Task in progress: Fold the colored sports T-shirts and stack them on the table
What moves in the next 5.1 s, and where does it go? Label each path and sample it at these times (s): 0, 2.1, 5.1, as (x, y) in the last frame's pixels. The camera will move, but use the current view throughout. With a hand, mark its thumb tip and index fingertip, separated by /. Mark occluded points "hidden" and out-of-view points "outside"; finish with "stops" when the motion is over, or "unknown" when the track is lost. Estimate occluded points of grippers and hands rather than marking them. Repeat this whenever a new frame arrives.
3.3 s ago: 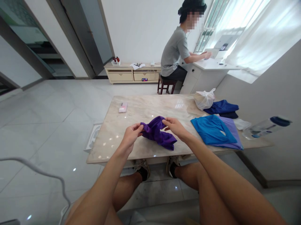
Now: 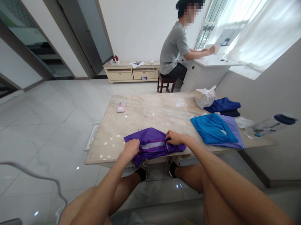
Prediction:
purple sports T-shirt with pink striped sleeve: (151, 144) (164, 145) (157, 97)
left hand: (138, 151)/(138, 145) (121, 168)/(121, 164) (136, 116)/(136, 115)
right hand: (168, 142)/(165, 141) (205, 158)/(207, 155) (185, 110)/(186, 110)

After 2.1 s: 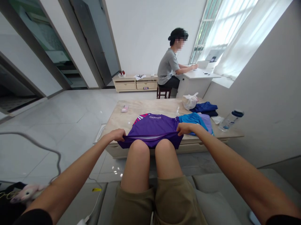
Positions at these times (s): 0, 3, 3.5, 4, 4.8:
purple sports T-shirt with pink striped sleeve: (151, 129) (149, 99) (150, 117) (149, 120) (153, 131)
left hand: (123, 143)/(123, 142) (134, 113)/(135, 112) (132, 130)/(129, 125) (138, 133)/(138, 122) (142, 131)/(139, 130)
right hand: (178, 137)/(180, 136) (169, 109)/(171, 109) (170, 131)/(169, 130) (162, 131)/(161, 123) (161, 129)/(162, 129)

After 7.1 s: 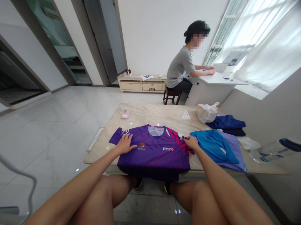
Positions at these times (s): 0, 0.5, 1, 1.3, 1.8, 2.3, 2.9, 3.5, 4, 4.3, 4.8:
purple sports T-shirt with pink striped sleeve: (153, 152) (147, 152) (144, 150) (145, 151) (145, 151) (142, 151) (144, 149) (153, 149) (150, 151) (153, 149) (156, 149)
left hand: (134, 144)/(131, 134) (129, 141)/(122, 134) (131, 143)/(128, 134) (137, 147)/(134, 137) unknown
right hand: (184, 138)/(185, 140) (182, 147)/(183, 146) (184, 139)/(190, 137) (184, 141)/(187, 143) (186, 146)/(190, 146) (164, 132)/(162, 133) (157, 148)/(162, 138) (167, 142)/(173, 135) (168, 142)/(174, 135) (168, 142)/(173, 135) (168, 143)/(171, 134)

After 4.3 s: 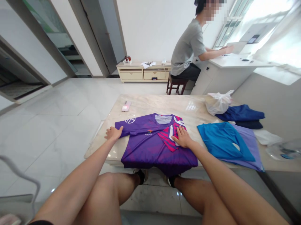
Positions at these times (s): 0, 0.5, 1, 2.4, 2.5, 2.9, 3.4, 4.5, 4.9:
purple sports T-shirt with pink striped sleeve: (155, 144) (158, 143) (160, 144) (156, 135) (156, 127) (155, 127) (153, 128) (153, 128) (154, 126)
left hand: (122, 126)/(115, 129) (152, 125)/(152, 120) (145, 140)/(147, 133) (144, 107)/(142, 108) (144, 95)/(141, 96) (134, 136)/(134, 132) (142, 203)/(147, 184) (100, 210)/(102, 187) (160, 153)/(162, 154)
right hand: (172, 136)/(178, 128) (172, 137)/(176, 128) (176, 136)/(176, 132) (177, 104)/(177, 104) (178, 91)/(179, 92) (182, 141)/(178, 134) (177, 200)/(171, 187) (170, 147)/(170, 151) (180, 133)/(181, 134)

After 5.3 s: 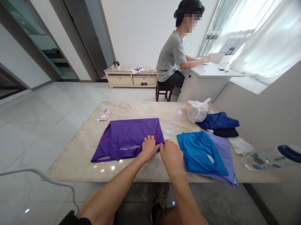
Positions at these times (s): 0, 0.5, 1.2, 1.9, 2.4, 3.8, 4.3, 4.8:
purple sports T-shirt with pink striped sleeve: (131, 138) (132, 152) (124, 152) (123, 151) (125, 152) (120, 150) (125, 159) (124, 157)
left hand: (158, 144)/(153, 140) (151, 165)/(151, 164) (102, 145)/(99, 147) (118, 151)/(114, 153) (118, 155)/(115, 156) (98, 142)/(99, 142) (117, 152)/(112, 159) (116, 146)/(115, 150)
right hand: (163, 144)/(165, 145) (159, 142)/(158, 149) (123, 147)/(126, 150) (121, 145)/(125, 145) (128, 144)/(133, 146) (128, 156)/(133, 154) (142, 151)/(147, 151) (135, 151)/(139, 154)

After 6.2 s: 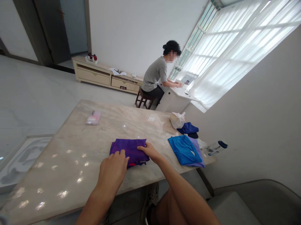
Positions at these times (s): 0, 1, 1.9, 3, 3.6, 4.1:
purple sports T-shirt with pink striped sleeve: (129, 152) (207, 127) (188, 146) (146, 145) (145, 144) (151, 151)
right hand: (137, 148)/(138, 146) (217, 130)/(218, 129) (182, 150)/(184, 145) (161, 127)/(158, 128) (186, 130)/(186, 129) (146, 143)/(143, 133)

